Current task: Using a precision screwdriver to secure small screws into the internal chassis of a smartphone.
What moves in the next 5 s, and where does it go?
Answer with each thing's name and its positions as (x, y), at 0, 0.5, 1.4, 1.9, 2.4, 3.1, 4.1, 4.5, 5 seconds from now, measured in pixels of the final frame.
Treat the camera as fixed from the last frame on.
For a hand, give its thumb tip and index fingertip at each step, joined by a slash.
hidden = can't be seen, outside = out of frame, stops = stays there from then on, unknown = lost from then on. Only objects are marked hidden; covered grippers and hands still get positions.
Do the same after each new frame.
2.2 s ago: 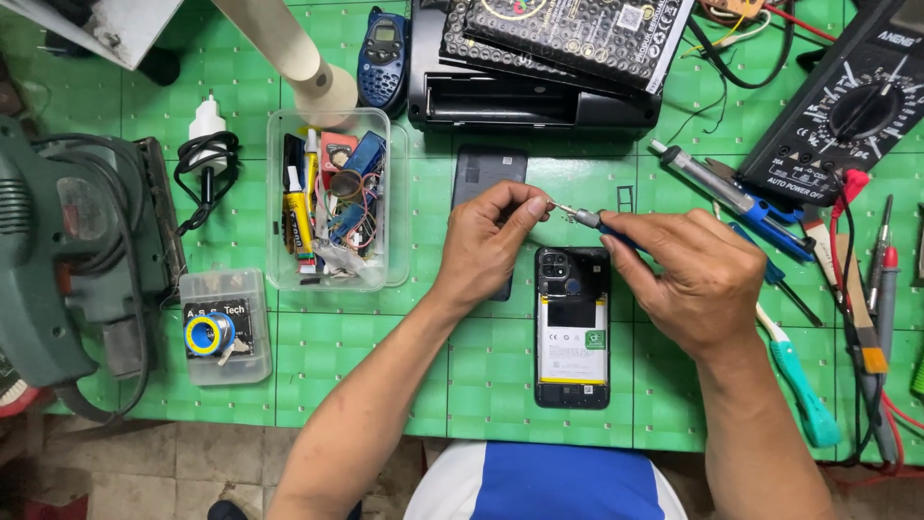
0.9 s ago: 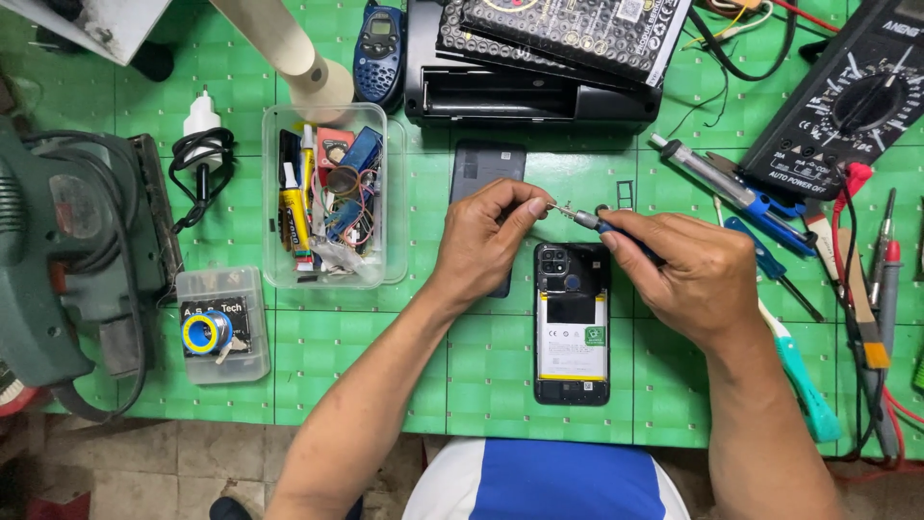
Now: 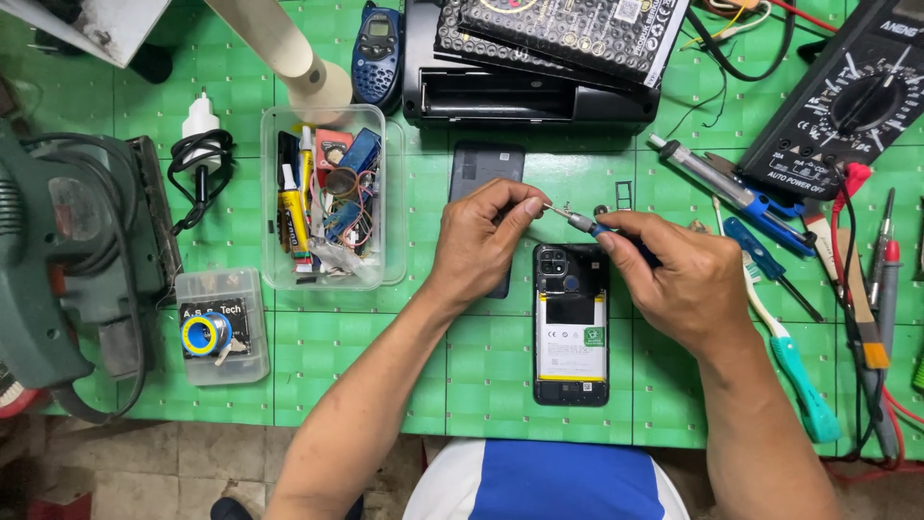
blue precision screwdriver: (602, 231) (611, 230) (606, 294) (557, 293) hidden hidden hidden hidden hidden
left hand: (539, 198)/(545, 205) (519, 190)/(537, 178) (576, 370)/(547, 313) (590, 370)/(554, 302) (590, 365)/(548, 305) (591, 365)/(543, 302) (590, 367)/(543, 317) (588, 365)/(540, 303) (579, 375)/(538, 311)
right hand: (611, 235)/(606, 224) (612, 232)/(613, 217) (670, 290)/(675, 321) (620, 294)/(620, 318) (608, 293)/(610, 322) (583, 305)/(594, 324) (585, 294)/(568, 298) (604, 307)/(595, 328) (580, 286)/(565, 287)

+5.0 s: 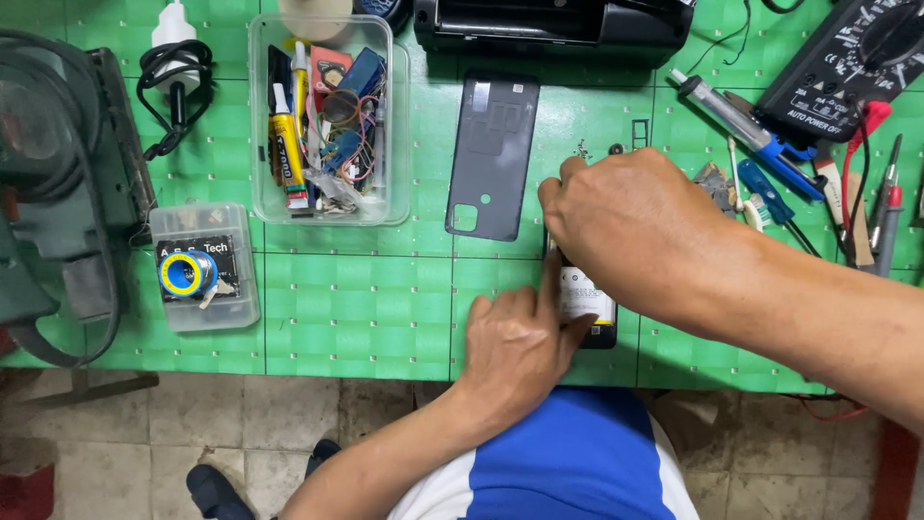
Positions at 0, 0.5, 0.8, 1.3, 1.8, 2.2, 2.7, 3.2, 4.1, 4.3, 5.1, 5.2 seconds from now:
blue precision screwdriver: hidden hidden hidden hidden hidden hidden (696, 168) (652, 162) (645, 175) (646, 178) (662, 175) (663, 174)
left hand: (589, 317)/(551, 251) (573, 296)/(536, 253) (581, 303)/(555, 245) (584, 299)/(562, 251) (588, 298)/(560, 254) (586, 303)/(562, 244) (553, 299)/(544, 267) (553, 288)/(545, 260) (571, 190)/(554, 159) (586, 178)/(574, 140) (574, 155)/(577, 150) (571, 152)/(579, 148)
right hand: (600, 220)/(584, 223) (603, 219)/(591, 230) (602, 220)/(588, 225) (628, 235)/(609, 260) (617, 241)/(607, 263) (611, 222)/(602, 236) (697, 184)/(700, 156) (659, 162)/(649, 148) (651, 179)/(648, 166) (654, 179)/(650, 169) (667, 175)/(659, 168) (668, 175)/(661, 167)

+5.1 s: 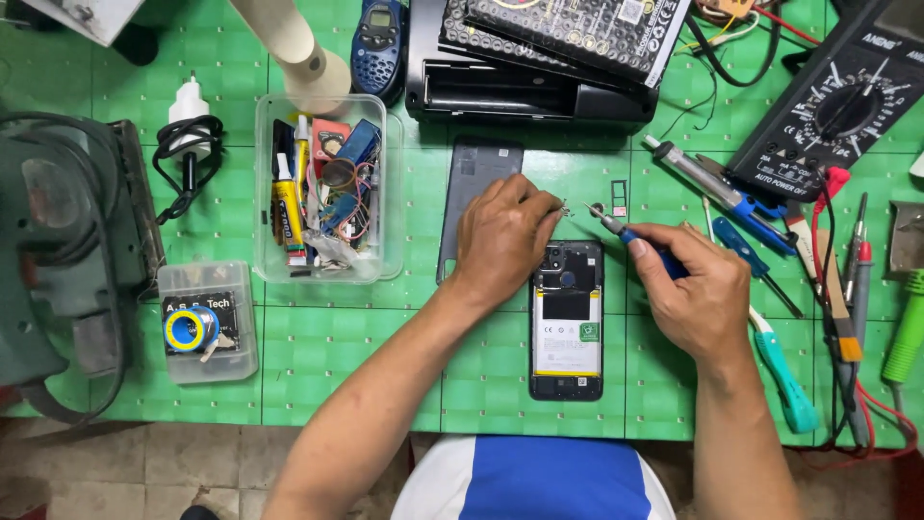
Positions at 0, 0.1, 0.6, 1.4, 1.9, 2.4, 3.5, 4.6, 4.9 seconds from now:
blue precision screwdriver: (634, 238) (635, 238) (634, 239) (630, 250) (627, 252) (625, 251) (623, 253) (632, 260) (580, 272)
left hand: (553, 216)/(556, 211) (550, 213)/(558, 210) (556, 207)/(562, 197) (563, 206)/(584, 210) (565, 208)/(586, 215) (567, 212)/(586, 219) (566, 219)/(593, 224) (512, 274)/(514, 263) (561, 383)/(545, 336)
right hand: (638, 239)/(631, 232) (639, 239)/(633, 231) (637, 242)/(631, 232) (634, 255)/(630, 239) (629, 254)/(627, 240) (626, 254)/(627, 242) (625, 257)/(626, 245) (636, 269)/(641, 255) (626, 259)/(642, 290)

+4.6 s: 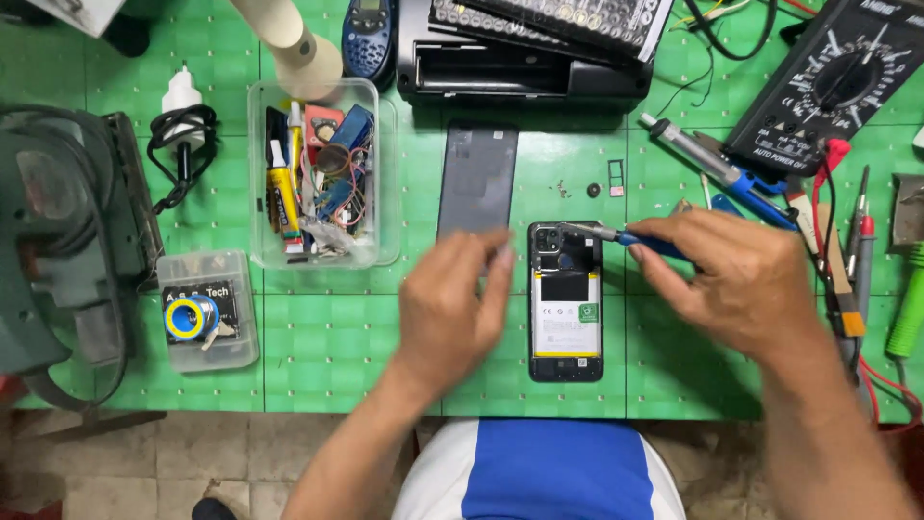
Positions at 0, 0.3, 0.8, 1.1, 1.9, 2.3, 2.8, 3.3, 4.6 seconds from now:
blue precision screwdriver: (628, 238) (576, 252) hidden hidden hidden hidden hidden hidden hidden
left hand: (506, 254)/(508, 243) (559, 364)/(542, 317) stops
right hand: (632, 248)/(636, 233) (621, 237)/(638, 267) (573, 256)/(582, 273) (573, 253)/(576, 268) (582, 248)/(570, 271) (566, 246)/(545, 248) (578, 253)/(564, 272) (561, 249)/(552, 273) (575, 251)/(558, 272)

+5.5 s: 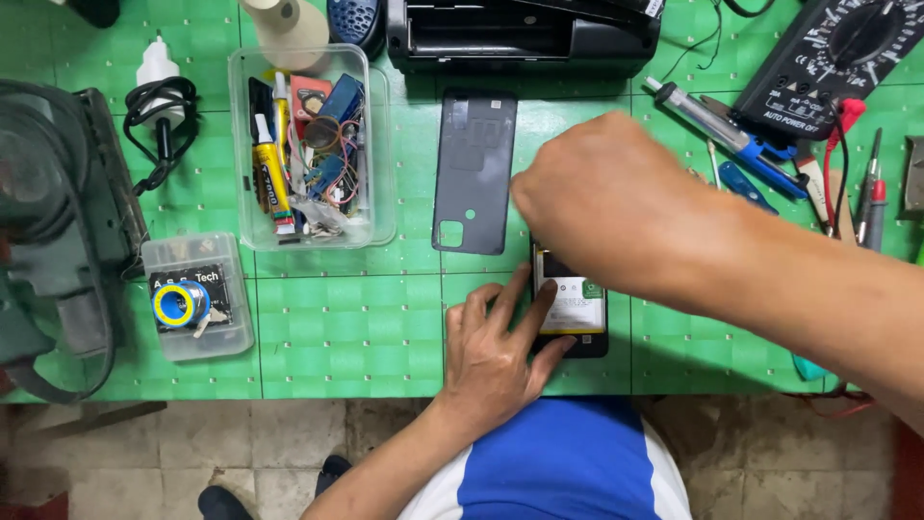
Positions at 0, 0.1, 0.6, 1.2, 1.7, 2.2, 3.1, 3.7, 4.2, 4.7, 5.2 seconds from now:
blue precision screwdriver: hidden hidden (665, 184) (627, 190) (643, 201) (627, 218) (624, 229) (635, 232) (616, 201) (612, 213) (609, 214)
left hand: (573, 334)/(551, 286) (573, 334)/(550, 286) (524, 301)/(523, 284) (520, 297)/(522, 285) (506, 280)/(508, 271) (563, 187)/(574, 180) (557, 187)/(571, 190) (566, 196)/(574, 202) (542, 167)/(548, 171) (540, 181)/(552, 187) (539, 180)/(551, 188)
right hand: (597, 216)/(584, 229) (594, 189)/(623, 198) (669, 188)/(670, 172) (633, 188)/(629, 180) (655, 201)/(645, 194) (647, 212)/(628, 207) (639, 229)/(627, 221) (643, 236)/(640, 216) (625, 201)/(616, 188) (621, 217)/(615, 200) (619, 219)/(613, 202)

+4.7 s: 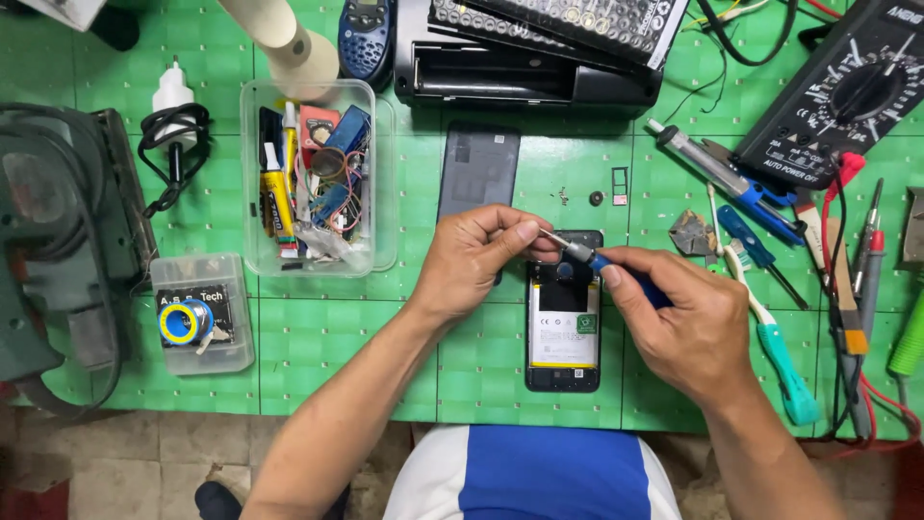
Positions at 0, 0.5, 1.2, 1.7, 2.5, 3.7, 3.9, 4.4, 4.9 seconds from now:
blue precision screwdriver: (603, 264) (600, 266) (606, 273) (605, 275) (619, 275) (581, 246) (578, 246) hidden hidden
left hand: (535, 227)/(547, 231) (534, 226)/(546, 233) (540, 232)/(552, 236) (540, 233)/(554, 237) (547, 238)/(563, 218) (512, 380)/(506, 357) stops
right hand: (611, 269)/(607, 251) (609, 272)/(605, 253) (608, 278)/(611, 264) (608, 279)/(610, 266) (618, 282)/(625, 265) (641, 239)/(633, 265) (645, 242)/(634, 266) (632, 247)/(637, 272) (619, 251)/(620, 273)

